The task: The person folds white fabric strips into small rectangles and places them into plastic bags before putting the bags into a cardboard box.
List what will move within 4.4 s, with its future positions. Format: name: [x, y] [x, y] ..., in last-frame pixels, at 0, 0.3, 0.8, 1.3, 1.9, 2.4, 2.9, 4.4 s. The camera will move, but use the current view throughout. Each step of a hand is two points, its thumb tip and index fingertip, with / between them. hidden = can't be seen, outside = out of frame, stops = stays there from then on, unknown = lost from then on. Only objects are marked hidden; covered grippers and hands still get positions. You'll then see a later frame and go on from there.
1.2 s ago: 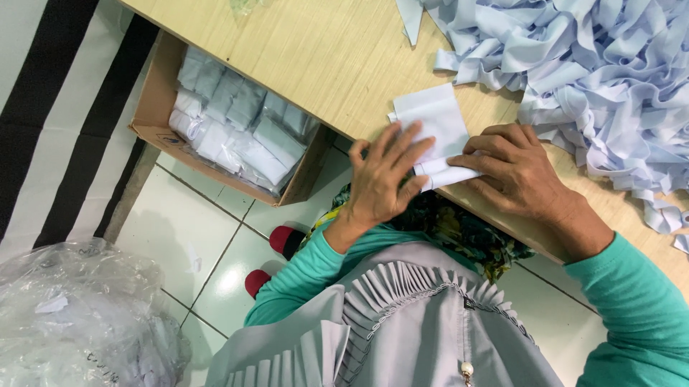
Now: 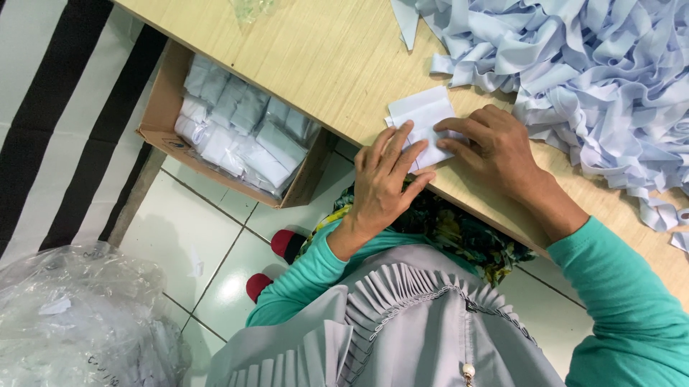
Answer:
folded white fabric strip: [426, 127] [427, 126] [425, 146] [423, 141] [435, 137] [437, 130] [417, 98] outside
left hand: [433, 171]/[425, 143] [429, 165]/[427, 140] [414, 160]/[414, 139] [412, 147]/[404, 124] [421, 143]/[430, 130] [425, 138]/[431, 119] [388, 114]/[387, 94] [317, 36]/[307, 31]
right hand: [441, 141]/[441, 124] [437, 165]/[439, 126] [444, 152]/[443, 135] [434, 135]/[440, 113] [436, 130]/[439, 112] [444, 144]/[451, 100] [420, 103]/[422, 97] outside

